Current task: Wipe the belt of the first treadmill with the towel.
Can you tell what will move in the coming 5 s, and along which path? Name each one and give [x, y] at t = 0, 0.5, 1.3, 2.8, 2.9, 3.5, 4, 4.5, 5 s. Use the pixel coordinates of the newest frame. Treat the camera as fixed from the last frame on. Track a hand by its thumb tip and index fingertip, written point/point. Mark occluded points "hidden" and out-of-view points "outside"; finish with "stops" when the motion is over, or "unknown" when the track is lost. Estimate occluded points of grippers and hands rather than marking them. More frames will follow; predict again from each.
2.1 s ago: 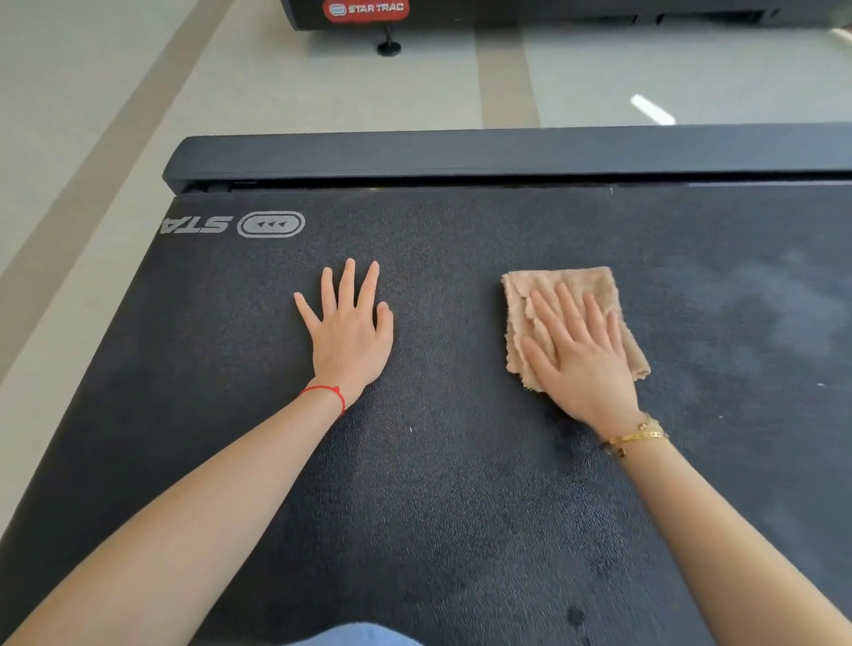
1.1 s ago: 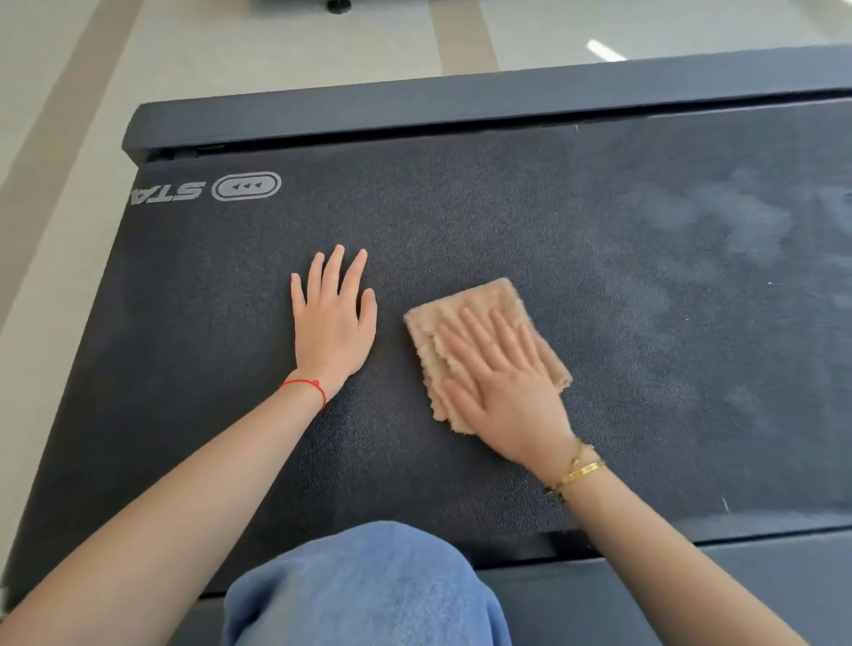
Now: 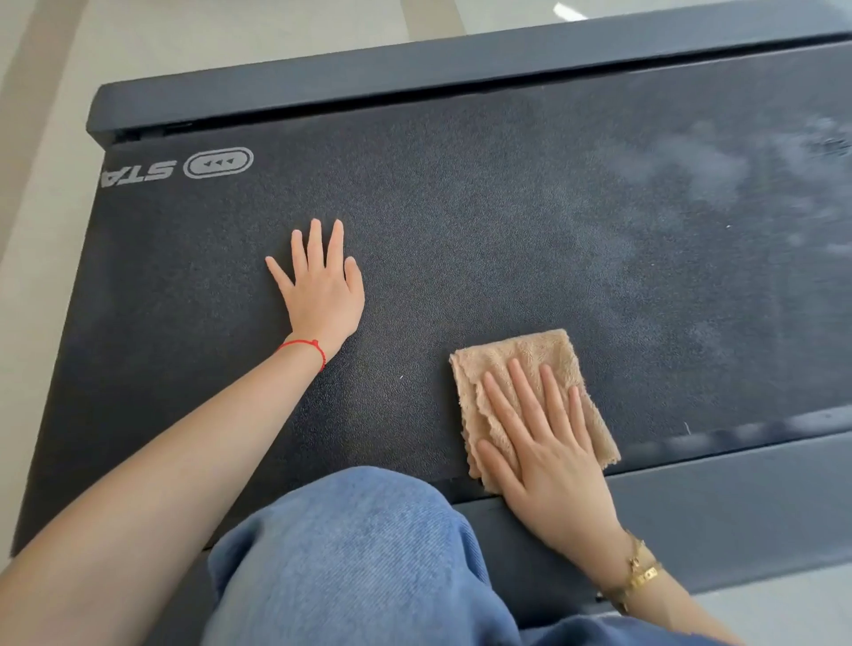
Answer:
folded beige towel: [528, 409] [531, 329] [569, 282] [509, 150] [511, 149] [524, 113] [569, 169] [597, 223] [665, 232]
left hand: [346, 259]/[333, 222] [376, 278]/[364, 237] [408, 261]/[388, 225] [462, 238]/[440, 202] stops
right hand: [488, 440]/[493, 379] [482, 350]/[497, 297] [538, 302]/[531, 256] [481, 166]/[475, 131] [481, 169]/[474, 132] [494, 129]/[490, 96] [535, 194]/[530, 154] [560, 246]/[559, 200] [616, 248]/[627, 202]

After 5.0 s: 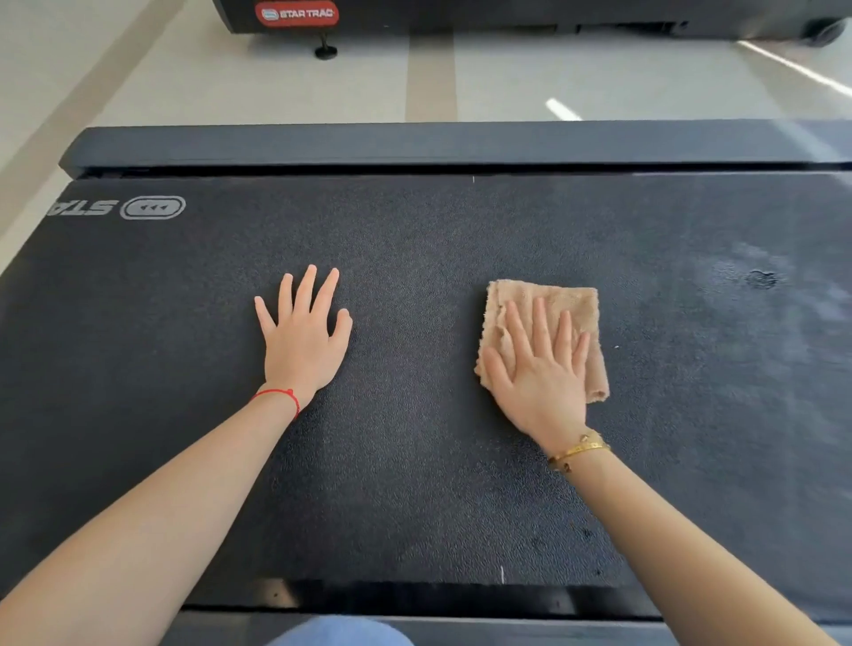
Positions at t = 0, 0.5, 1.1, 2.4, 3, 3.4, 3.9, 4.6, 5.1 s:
folded beige towel: [543, 340] [529, 388] [539, 495] [675, 315] [645, 317] [634, 294] [554, 219] [601, 256] [695, 338]
left hand: [340, 310]/[330, 271] [335, 315]/[324, 279] [336, 366]/[328, 325] [479, 331]/[467, 290] [481, 330]/[470, 291] [488, 309]/[476, 269] [495, 299]/[483, 259] [492, 299]/[483, 259] [541, 302]/[531, 263]
right hand: [490, 348]/[512, 302] [481, 399]/[497, 345] [482, 505]/[504, 439] [626, 315]/[640, 276] [602, 326]/[610, 281] [590, 301]/[601, 258] [518, 230]/[521, 195] [565, 264]/[567, 229] [651, 348]/[661, 301]

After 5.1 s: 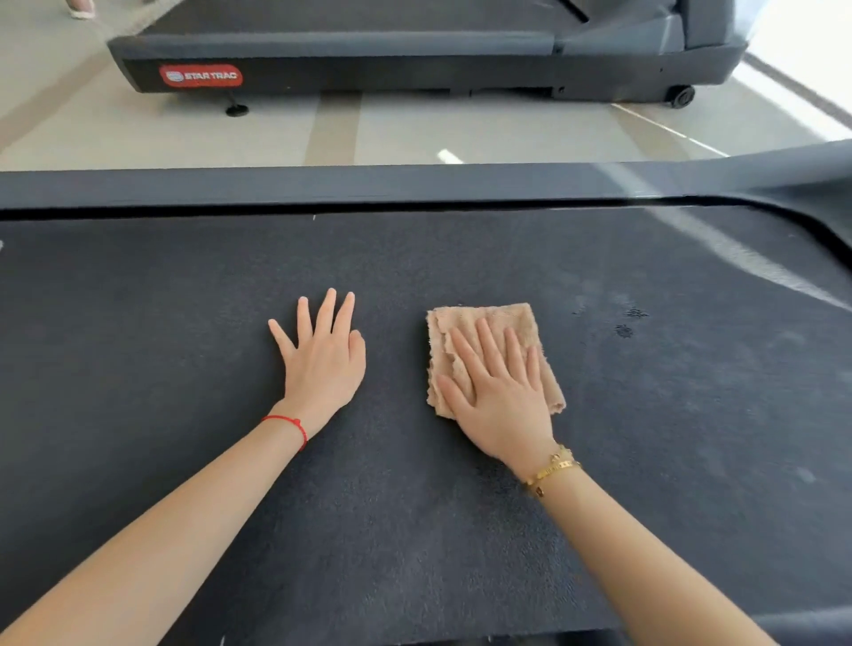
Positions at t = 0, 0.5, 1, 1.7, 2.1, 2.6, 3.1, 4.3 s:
folded beige towel: [490, 360] [525, 274] [507, 280] [480, 451] [413, 539] [464, 540] [473, 552] [559, 517]
left hand: [352, 331]/[347, 292] [385, 324]/[377, 285] [383, 322]/[375, 286] [336, 384]/[338, 340] [310, 406]/[312, 362] stops
right hand: [446, 372]/[460, 324] [485, 278]/[500, 246] [467, 288]/[477, 253] [431, 467]/[445, 402] [352, 581]/[369, 488] [404, 572]/[419, 486] [413, 589]/[427, 497] [496, 524]/[525, 454]

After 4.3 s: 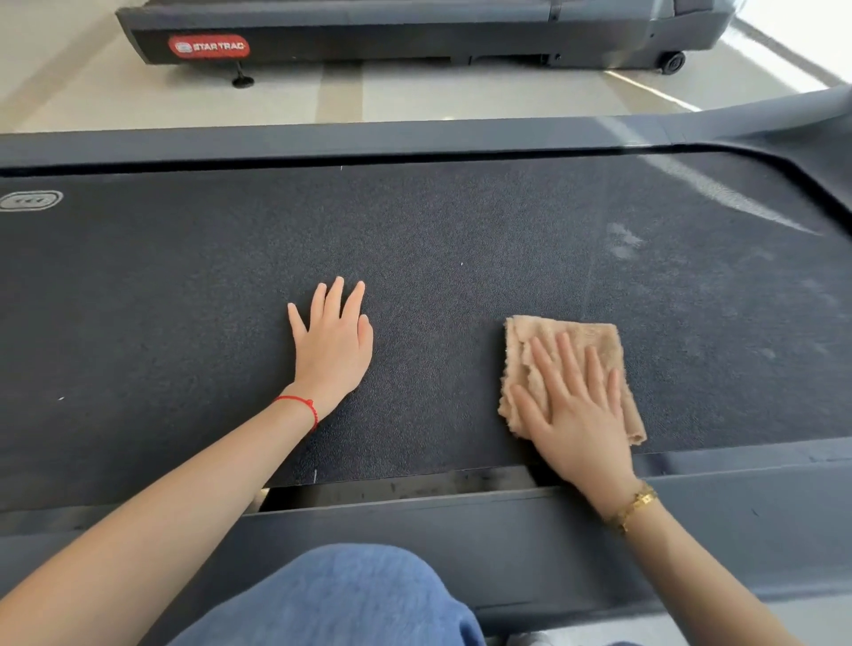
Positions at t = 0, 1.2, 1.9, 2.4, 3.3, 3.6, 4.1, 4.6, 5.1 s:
folded beige towel: [570, 380] [633, 239] [564, 179] [610, 196] [598, 342] [684, 352] [670, 371] [713, 325] [682, 258]
left hand: [361, 315]/[356, 282] [471, 256]/[456, 226] [476, 252]/[458, 222] [473, 254]/[458, 225] [469, 291]/[456, 258] [470, 290]/[455, 257] [496, 283]/[485, 246] [557, 257]/[546, 224] [567, 237]/[555, 210]
right hand: [519, 389]/[541, 336] [595, 239]/[610, 212] [531, 179]/[543, 157] [574, 200]/[585, 176] [553, 363]/[560, 314] [633, 358]/[649, 315] [624, 383]/[633, 335] [671, 336]/[672, 294] [647, 265]/[648, 232]

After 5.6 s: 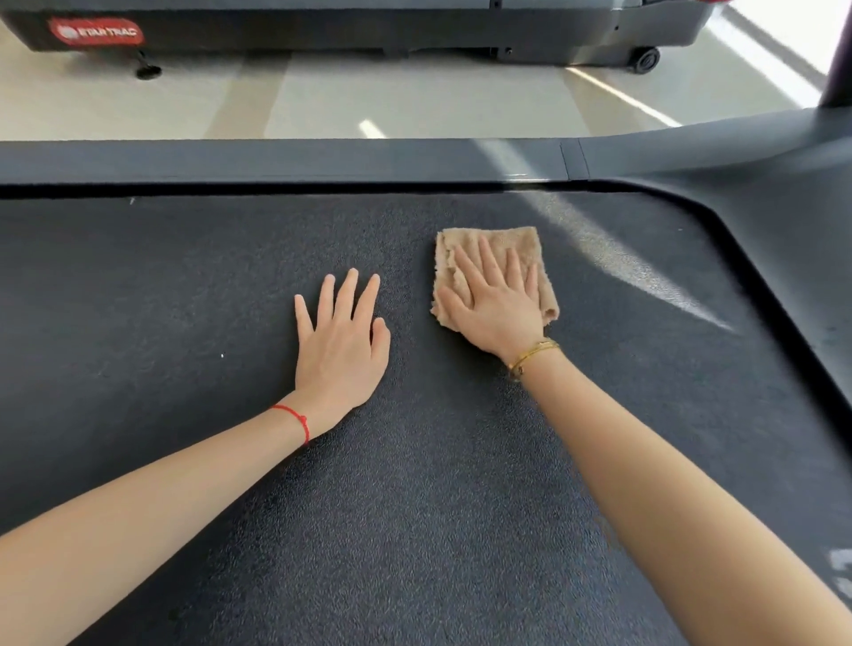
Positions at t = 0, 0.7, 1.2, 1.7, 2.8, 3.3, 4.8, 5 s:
folded beige towel: [493, 277] [465, 236] [638, 252] [694, 304] [564, 408] [615, 471] [788, 596] [818, 570]
left hand: [376, 319]/[369, 274] [376, 319]/[371, 275] [377, 320]/[374, 275] [385, 324]/[378, 282] [415, 358]/[403, 312] [414, 360]/[404, 314] [414, 379]/[406, 330] [413, 378]/[405, 330]
right hand: [445, 285]/[458, 245] [421, 243]/[431, 210] [584, 249]/[605, 220] [640, 297]/[659, 275] [504, 423]/[517, 363] [546, 477]/[569, 409] [709, 581]/[741, 514] [730, 539]/[771, 488]

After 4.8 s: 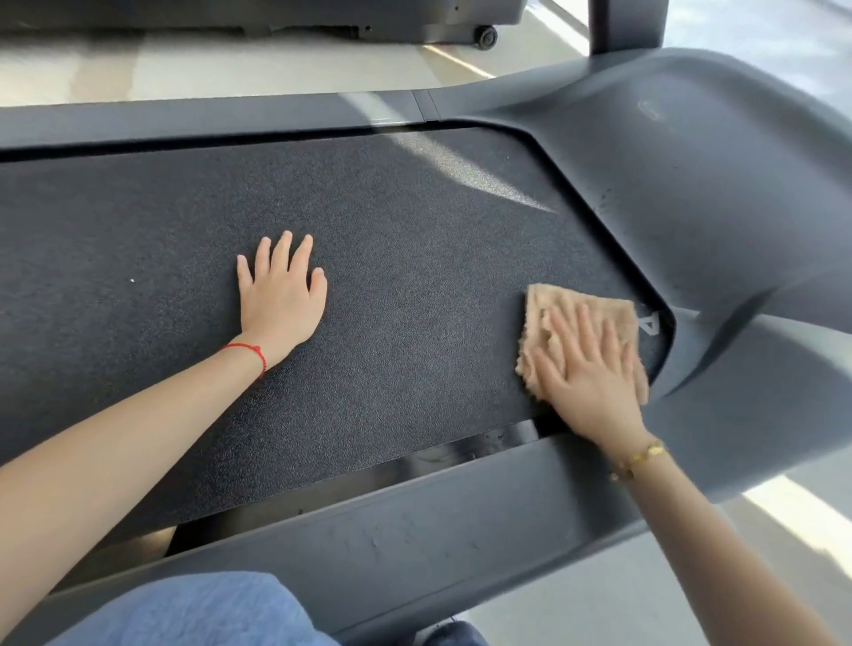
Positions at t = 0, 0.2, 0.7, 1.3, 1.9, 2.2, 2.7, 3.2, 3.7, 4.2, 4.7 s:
folded beige towel: [582, 344] [600, 329] [523, 284] [476, 217] [463, 163] [395, 185] [447, 237] [350, 259] [169, 286] [168, 297] [233, 344]
left hand: [316, 270]/[303, 236] [315, 270]/[302, 236] [316, 270]/[304, 237] [311, 246]/[292, 210] [311, 245]/[294, 208] [311, 245]/[293, 210] [272, 283]/[256, 243] [164, 341]/[148, 297] [68, 347]/[49, 302] [24, 352]/[3, 303] [28, 354]/[10, 308]
right hand: [538, 350]/[554, 308] [551, 326]/[574, 293] [479, 288]/[493, 253] [438, 219]/[447, 190] [425, 165]/[437, 150] [358, 193]/[363, 167] [408, 244]/[416, 210] [313, 275]/[309, 235] [119, 312]/[111, 269] [116, 324]/[119, 275] [179, 366]/[194, 310]

